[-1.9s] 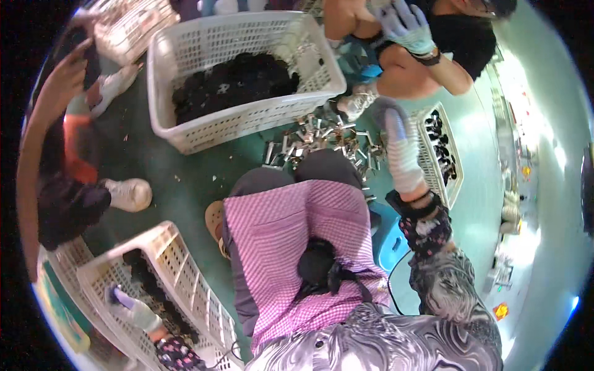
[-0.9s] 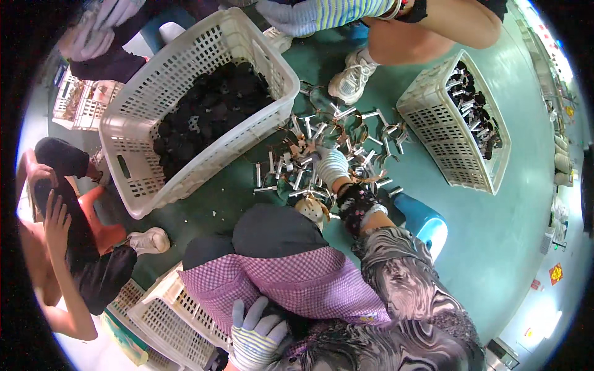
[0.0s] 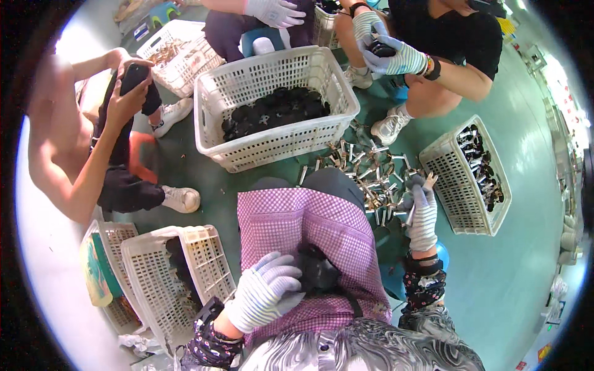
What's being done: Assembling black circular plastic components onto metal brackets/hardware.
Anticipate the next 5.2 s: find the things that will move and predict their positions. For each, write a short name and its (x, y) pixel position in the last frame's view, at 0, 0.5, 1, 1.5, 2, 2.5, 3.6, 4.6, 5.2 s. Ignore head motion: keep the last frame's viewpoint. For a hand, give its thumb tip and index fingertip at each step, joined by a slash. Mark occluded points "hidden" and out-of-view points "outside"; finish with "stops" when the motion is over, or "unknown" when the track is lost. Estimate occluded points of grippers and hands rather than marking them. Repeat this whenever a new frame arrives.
forked metal bracket: (420, 193) (305, 289) (291, 288) (287, 290) (296, 292) (291, 288) (204, 283) hidden hidden
black plastic disc: (299, 270) (273, 254) (258, 256) (257, 254) (265, 264) (261, 266) (215, 282) hidden hidden
left hand: (303, 295)/(299, 283) (254, 243)/(265, 221) (237, 244)/(273, 215) (216, 235)/(265, 213) (224, 243)/(292, 236) (236, 248)/(296, 240) (204, 292)/(204, 280) (204, 283)/(209, 282) (266, 287)/(268, 264)
right hand: (419, 186)/(414, 182) (332, 330)/(318, 318) (302, 328)/(303, 316) (305, 308)/(299, 315) (287, 265)/(306, 305) (284, 262)/(295, 300) (270, 224)/(264, 195) (380, 139)/(374, 131) (364, 179)/(366, 182)

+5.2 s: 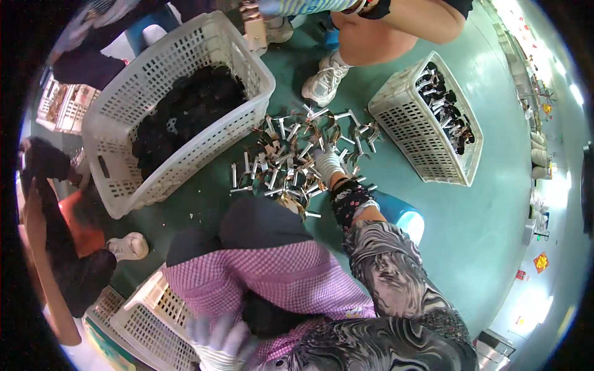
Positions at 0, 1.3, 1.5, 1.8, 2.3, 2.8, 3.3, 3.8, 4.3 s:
forked metal bracket: hidden (371, 191) (342, 241) (257, 318) (269, 344) (262, 367) (257, 352) (254, 338) (287, 307)
black plastic disc: hidden (222, 335) (219, 340) (242, 342) (244, 339) (210, 344) (217, 337) (234, 343) (261, 284)
left hand: (243, 340)/(232, 324) (238, 346)/(212, 313) (222, 353)/(206, 306) (271, 340)/(208, 330) (223, 340)/(247, 296) (170, 346)/(199, 308) (176, 339)/(220, 301) (198, 352)/(241, 307) (254, 343)/(240, 326)
right hand: (310, 151)/(313, 151) (381, 181)/(366, 173) (358, 264)/(347, 245) (253, 342)/(251, 328) (260, 356)/(251, 352) outside/(272, 368) (269, 367)/(270, 358) (255, 344)/(270, 349) (280, 317)/(254, 298)

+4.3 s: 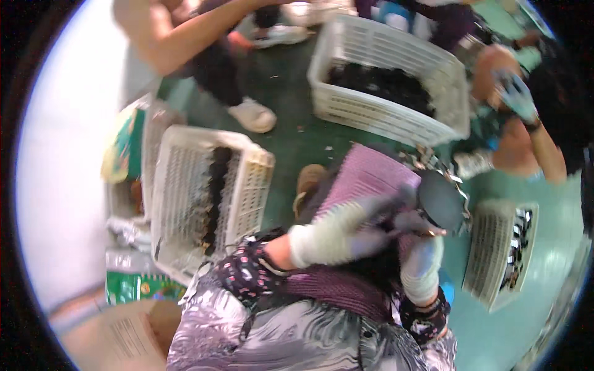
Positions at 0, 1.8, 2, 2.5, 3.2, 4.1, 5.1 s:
forked metal bracket: hidden hidden hidden hidden (432, 209) (392, 247) (380, 261)
left hand: (386, 238)/(398, 214) (204, 183)/(198, 176) (226, 170)/(221, 155) (337, 265)/(356, 249) (346, 251)/(366, 240) (344, 183)/(382, 185) (329, 166)/(386, 175)
right hand: (419, 234)/(409, 211) (468, 196)/(468, 191) (445, 211)/(445, 209) (415, 208)/(422, 202) (424, 213)/(431, 209) (363, 287)/(382, 247) (413, 301)/(360, 271)

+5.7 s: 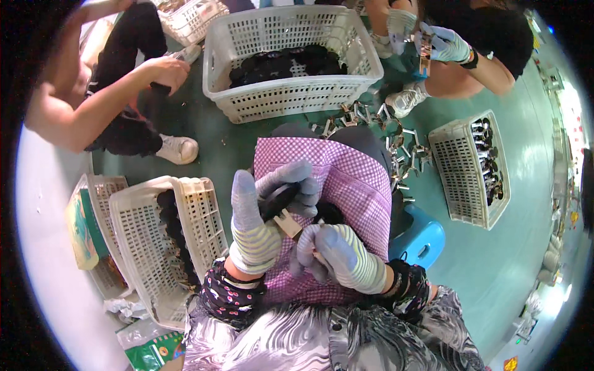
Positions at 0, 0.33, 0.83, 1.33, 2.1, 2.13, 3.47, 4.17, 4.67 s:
forked metal bracket: (299, 234) (299, 234) (299, 224) (316, 230) (157, 227) (162, 230) hidden hidden hidden
black plastic disc: (279, 201) (284, 214) (287, 209) (311, 203) (160, 219) (166, 221) hidden hidden hidden
left hand: (233, 173)/(304, 171) (244, 188)/(311, 190) (270, 192)/(310, 189) (320, 229)/(324, 211) (163, 220)/(157, 213) (164, 227)/(156, 219) (189, 256)/(183, 253) (288, 258)/(296, 234) (302, 266)/(309, 242)
right hand: (327, 225)/(307, 264) (312, 220)/(310, 266) (311, 205)/(303, 259) (300, 251)/(283, 207) (339, 177)/(325, 145) (347, 168)/(334, 138) (371, 114)/(361, 94) (379, 174)/(381, 175) (370, 174)/(372, 179)

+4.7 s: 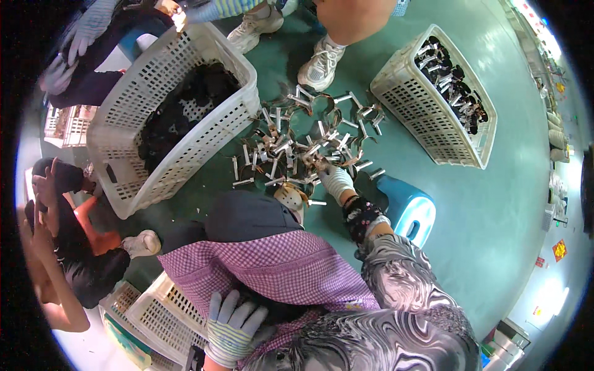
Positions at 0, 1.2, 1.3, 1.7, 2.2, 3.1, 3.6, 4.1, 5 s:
forked metal bracket: hidden hidden hidden hidden (364, 143) (312, 241) (261, 310) (244, 343) (229, 344)
black plastic disc: hidden hidden hidden hidden hidden hidden (238, 331) (201, 330) (191, 327)
left hand: (271, 330)/(265, 313) (255, 328)/(250, 315) (263, 331)/(260, 315) (270, 328)/(268, 317) (278, 318)/(274, 307) (243, 316)/(239, 315) (232, 336)/(231, 303) (166, 332)/(200, 290) (155, 329)/(186, 294)
right hand: (321, 171)/(328, 171) (307, 163)/(305, 154) (312, 162)/(312, 155) (315, 159)/(317, 148) (358, 142)/(355, 138) (320, 253)/(316, 219) (261, 321)/(248, 320) (265, 369)/(229, 340) (244, 362)/(244, 351)

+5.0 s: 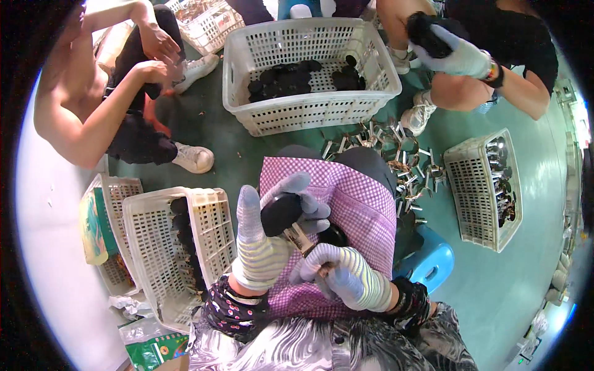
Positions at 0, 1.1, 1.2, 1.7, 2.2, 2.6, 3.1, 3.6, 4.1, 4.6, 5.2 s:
forked metal bracket: (311, 252) (333, 220) (370, 215) (174, 226) (231, 296) hidden hidden hidden hidden hidden hidden
black plastic disc: (281, 213) (321, 191) (375, 179) (182, 240) (244, 293) hidden hidden hidden hidden hidden hidden
forked metal bracket: hidden hidden hidden hidden hidden hidden hidden hidden hidden (380, 191) (413, 183)
black plastic disc: hidden hidden hidden hidden hidden hidden hidden hidden hidden (286, 255) (296, 248)
left hand: (237, 189)/(302, 181) (261, 200)/(284, 180) (306, 226)/(314, 200) (186, 222)/(177, 210) (226, 293)/(226, 289) (237, 283)/(234, 281) (183, 276)/(176, 271) (294, 277)/(307, 260) (304, 277)/(319, 267) (295, 261)/(294, 243) (288, 243)/(291, 229)
right hand: (334, 269)/(305, 275) (341, 229)/(317, 238) (372, 209)/(340, 199) (324, 208)/(319, 171) (333, 172)/(322, 155) (334, 178)/(323, 163) (401, 132)/(395, 121) (395, 188)/(396, 189) (366, 200)/(369, 191) (368, 201)/(370, 195) (418, 187)/(421, 176)

